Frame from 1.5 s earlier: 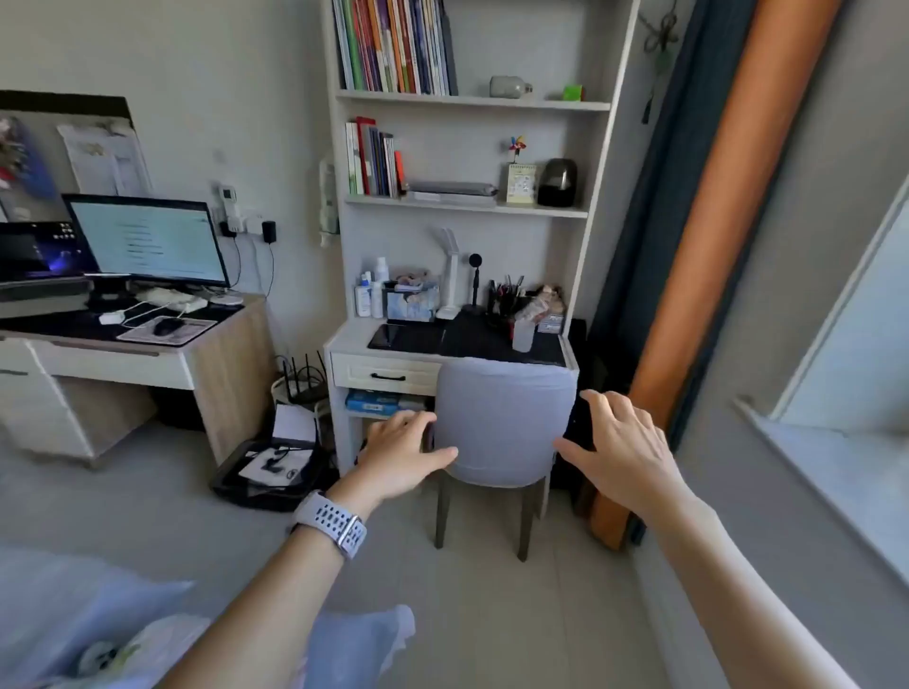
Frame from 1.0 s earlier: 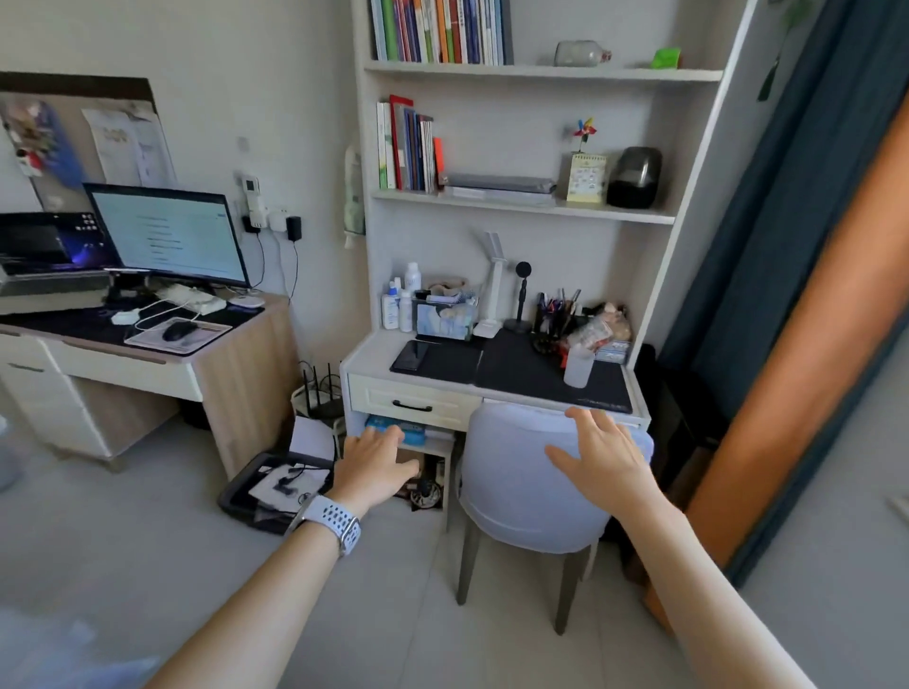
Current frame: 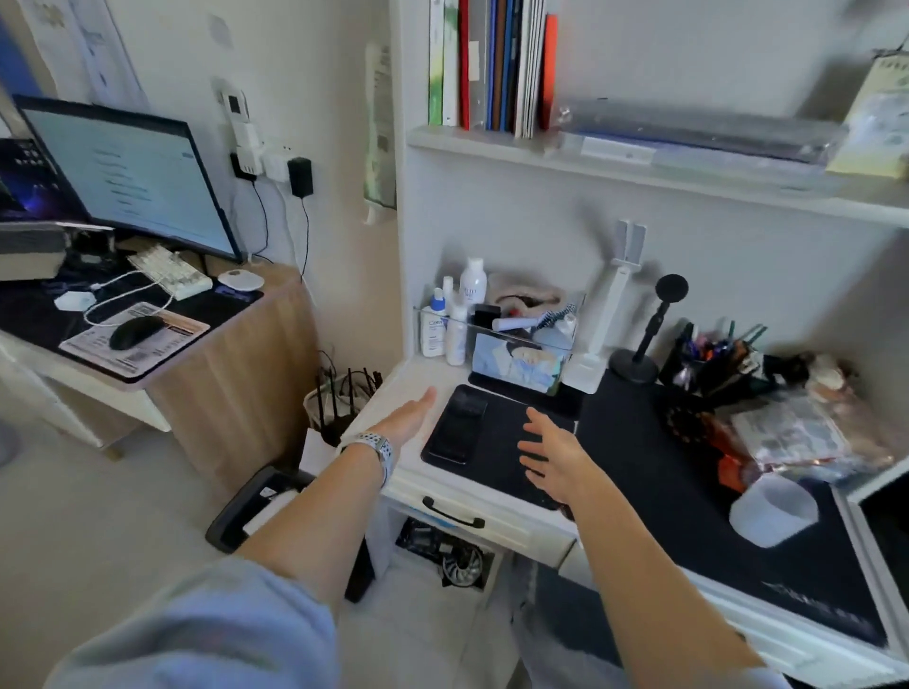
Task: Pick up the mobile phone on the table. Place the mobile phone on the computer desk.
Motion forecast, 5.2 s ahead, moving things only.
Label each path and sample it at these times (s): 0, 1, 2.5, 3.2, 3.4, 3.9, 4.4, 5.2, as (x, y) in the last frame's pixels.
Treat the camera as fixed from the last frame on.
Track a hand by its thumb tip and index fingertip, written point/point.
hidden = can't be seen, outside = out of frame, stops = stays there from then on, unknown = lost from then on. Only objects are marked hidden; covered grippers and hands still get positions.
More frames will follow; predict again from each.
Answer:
dark blue smartphone: (459, 428) (457, 416) (391, 200) outside outside outside outside outside
left hand: (434, 384)/(420, 407) (450, 361)/(462, 392) (373, 162)/(385, 159) outside outside outside outside outside
right hand: (523, 413)/(519, 431) (469, 400)/(471, 402) (401, 178)/(387, 176) outside outside outside outside outside

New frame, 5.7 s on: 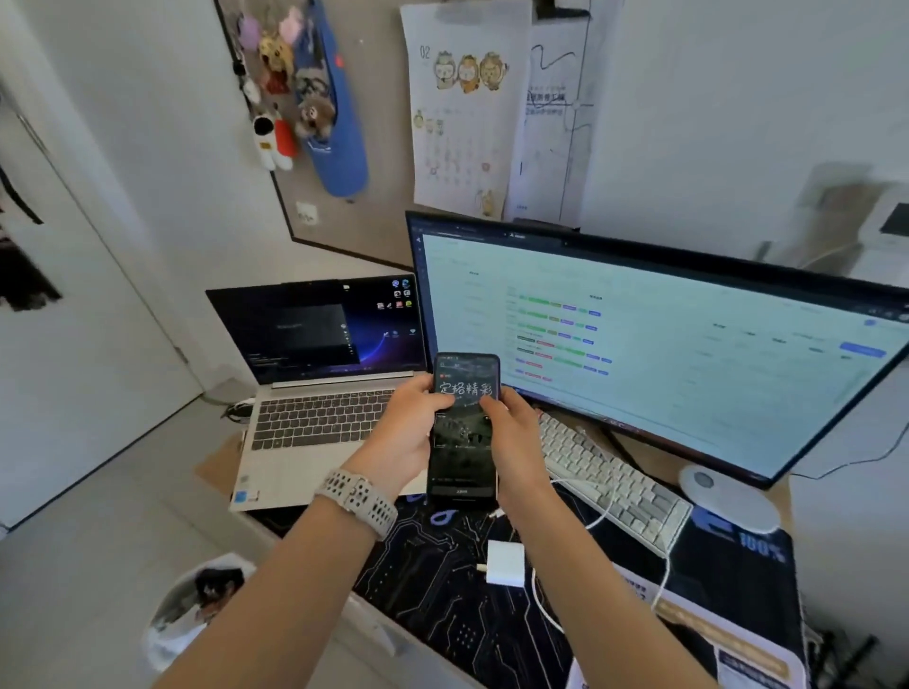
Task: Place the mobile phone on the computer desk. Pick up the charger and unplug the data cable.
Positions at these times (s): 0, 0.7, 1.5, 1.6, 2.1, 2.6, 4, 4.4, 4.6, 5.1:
dark blue smartphone: (463, 430) (444, 485) (430, 521) (429, 520) (435, 512) stops
white USB wall charger: (504, 563) (504, 563) (504, 563) (504, 563) (515, 561) (541, 519) (494, 384) (471, 382) (473, 378) (479, 347)
white USB charging cable: (596, 523) (596, 523) (596, 523) (596, 523) (598, 518) (564, 558) (574, 521) (585, 522) (585, 526) (520, 524)
left hand: (452, 400)/(468, 385) (459, 472)/(470, 463) (448, 507)/(446, 480) (444, 501)/(445, 481) (516, 587)/(512, 537) (541, 541)/(543, 499) (497, 414)/(504, 362) (472, 409)/(478, 361) (473, 406)/(479, 357) (484, 377)/(486, 327)
right hand: (480, 399)/(461, 383) (476, 479)/(466, 487) (453, 511)/(458, 519) (462, 510)/(468, 508) (540, 525)/(540, 512) (576, 503)/(571, 490) (528, 501)/(525, 502) (499, 494)/(501, 502) (500, 491)/(503, 495) (549, 376)/(545, 378)

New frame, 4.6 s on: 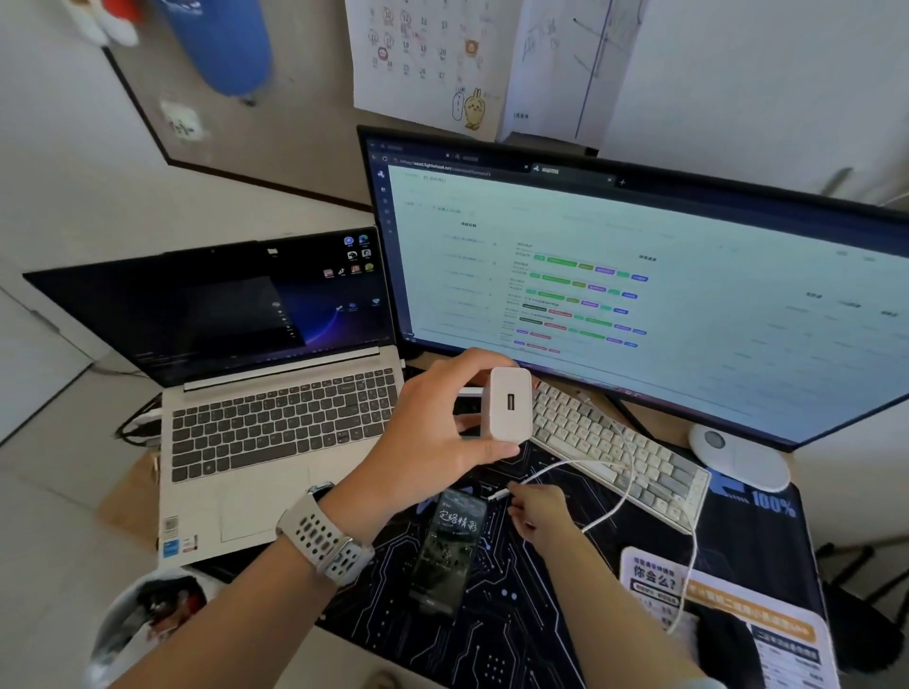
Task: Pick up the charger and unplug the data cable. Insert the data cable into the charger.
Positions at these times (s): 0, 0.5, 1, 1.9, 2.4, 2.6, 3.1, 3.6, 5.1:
white USB wall charger: (508, 405) (529, 377) (667, 398) (569, 367) (583, 354) (585, 347) (586, 340) (569, 322) hidden
white USB charging cable: (599, 507) (565, 569) (555, 560) (612, 590) outside (858, 593) (760, 543) (600, 599) outside
left hand: (516, 450)/(517, 374) (541, 419)/(539, 338) (631, 433)/(639, 315) (586, 389)/(555, 297) (579, 362)/(533, 300) (583, 356)/(536, 297) (588, 349)/(545, 301) (588, 349)/(556, 283) unknown
right hand: (507, 487)/(513, 493) (610, 388)/(603, 389) (782, 311)/(769, 304) (696, 279)/(708, 313) (623, 293)/(641, 307) (617, 297)/(626, 310) (599, 301)/(612, 311) (616, 296)/(591, 296) unknown

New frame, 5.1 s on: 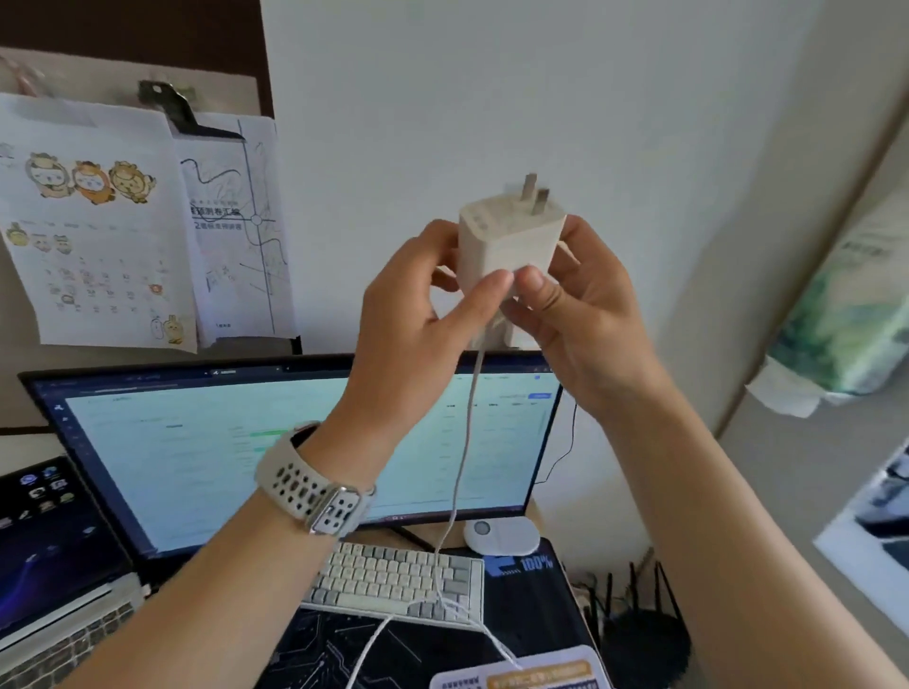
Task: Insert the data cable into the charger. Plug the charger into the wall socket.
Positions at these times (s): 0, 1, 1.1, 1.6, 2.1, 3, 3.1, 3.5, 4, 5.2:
white USB wall charger: (508, 241) (680, 172) (681, 182) (613, 281) (575, 327) (573, 326) (572, 328) (567, 329) (570, 332) (569, 338)
white USB charging cable: (449, 528) (659, 420) (678, 414) (679, 421) (631, 455) (626, 461) (624, 464) (628, 457) (623, 469) (618, 467)
left hand: (502, 266)/(491, 252) (684, 193)/(674, 174) (684, 201)/(675, 188) (618, 284)/(637, 283) (571, 322)/(603, 320) (572, 324)/(610, 318) (571, 325)/(610, 321) (566, 329)/(605, 321) (566, 330)/(602, 320) (613, 348)/(626, 347)
right hand: (515, 269)/(515, 240) (693, 193)/(693, 156) (693, 199)/(690, 164) (614, 281)/(608, 262) (583, 320)/(567, 315) (581, 315)/(561, 314) (581, 315)/(560, 316) (580, 311)/(566, 317) (577, 314)/(565, 318) (578, 315)/(573, 323)

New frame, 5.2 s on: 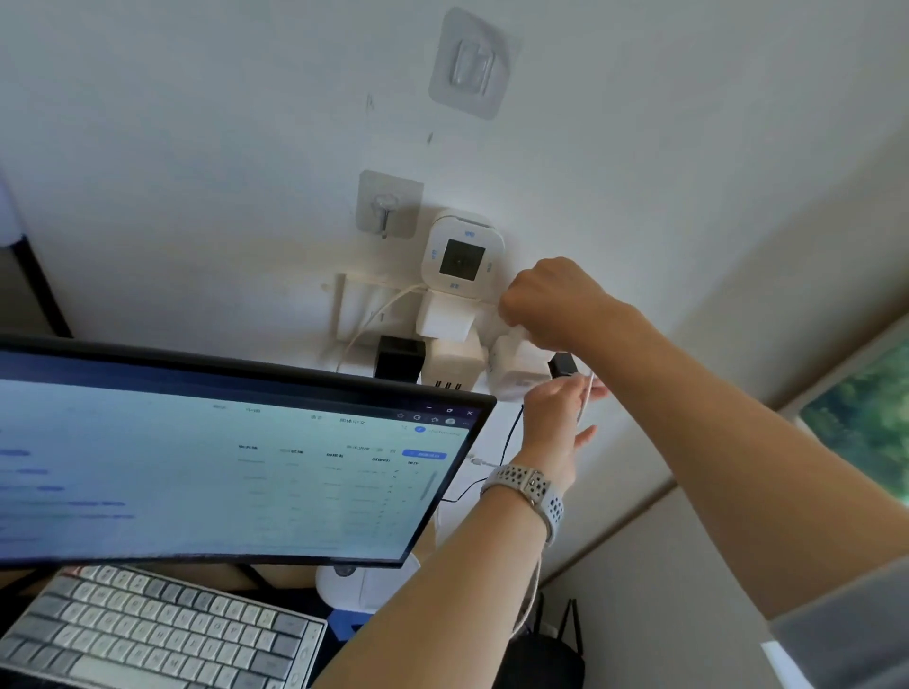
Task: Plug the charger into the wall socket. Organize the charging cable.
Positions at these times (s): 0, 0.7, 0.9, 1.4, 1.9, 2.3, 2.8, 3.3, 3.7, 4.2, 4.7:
white USB charging cable: (534, 585) (652, 614) (664, 645) (534, 666) (400, 621) outside outside outside outside outside outside
left hand: (585, 376)/(606, 385) (654, 435)/(676, 449) (663, 411)/(695, 428) (610, 556)/(591, 618) (460, 516)/(491, 546) (482, 660)/outside outside outside outside outside outside
right hand: (546, 306)/(534, 316) (676, 395)/(652, 394) (716, 474)/(675, 503) (612, 486)/(602, 499) (465, 496)/(434, 510) outside (494, 653)/(516, 624) (532, 597)/(557, 622) (445, 627)/(422, 582) outside outside

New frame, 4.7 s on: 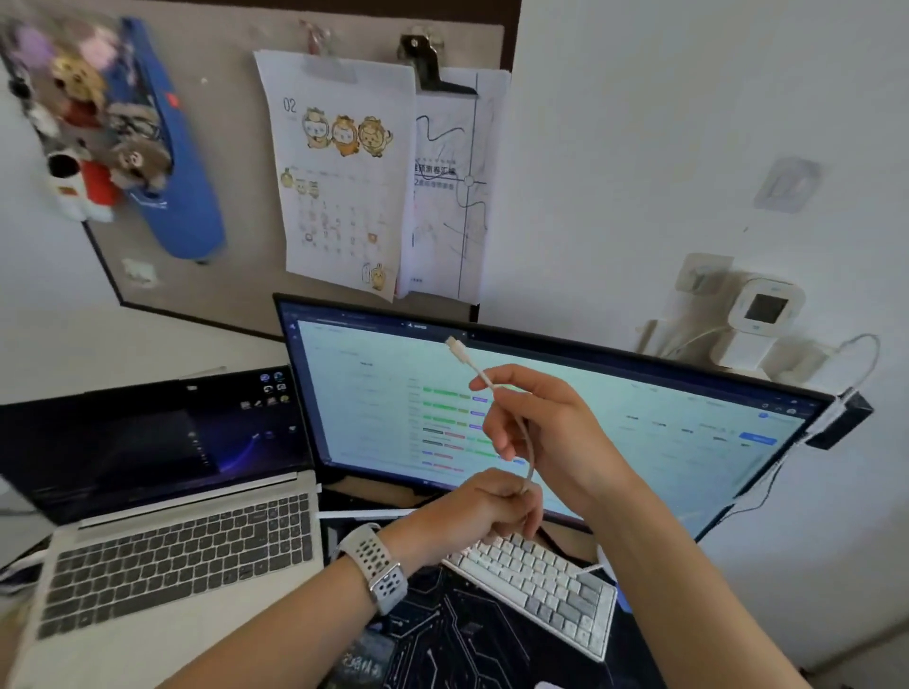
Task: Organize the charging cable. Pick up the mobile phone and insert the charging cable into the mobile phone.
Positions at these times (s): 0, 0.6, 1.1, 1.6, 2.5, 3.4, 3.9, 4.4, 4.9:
dark blue smartphone: (362, 665) (362, 665) (362, 665) outside (345, 379) (360, 336) (394, 299) (407, 277) (375, 262)
white USB charging cable: (547, 526) (476, 525) (552, 639) (608, 626) (505, 548) (449, 538) (458, 513) (470, 504) (493, 505)
left hand: (543, 496)/(527, 535) (467, 540)/(471, 526) (383, 662)/(378, 595) outside/(387, 627) (406, 348)/(424, 384) (376, 287)/(436, 324) (386, 258)/(445, 264) (399, 243)/(446, 239) (394, 246)/(418, 276)
right hand: (496, 393)/(472, 398) (443, 415)/(413, 427) (403, 564)/(395, 562) (435, 569)/(428, 560) (461, 372)/(499, 422) (517, 355)/(501, 402) (514, 269)/(488, 294) (488, 267)/(465, 285) (480, 271)/(521, 326)

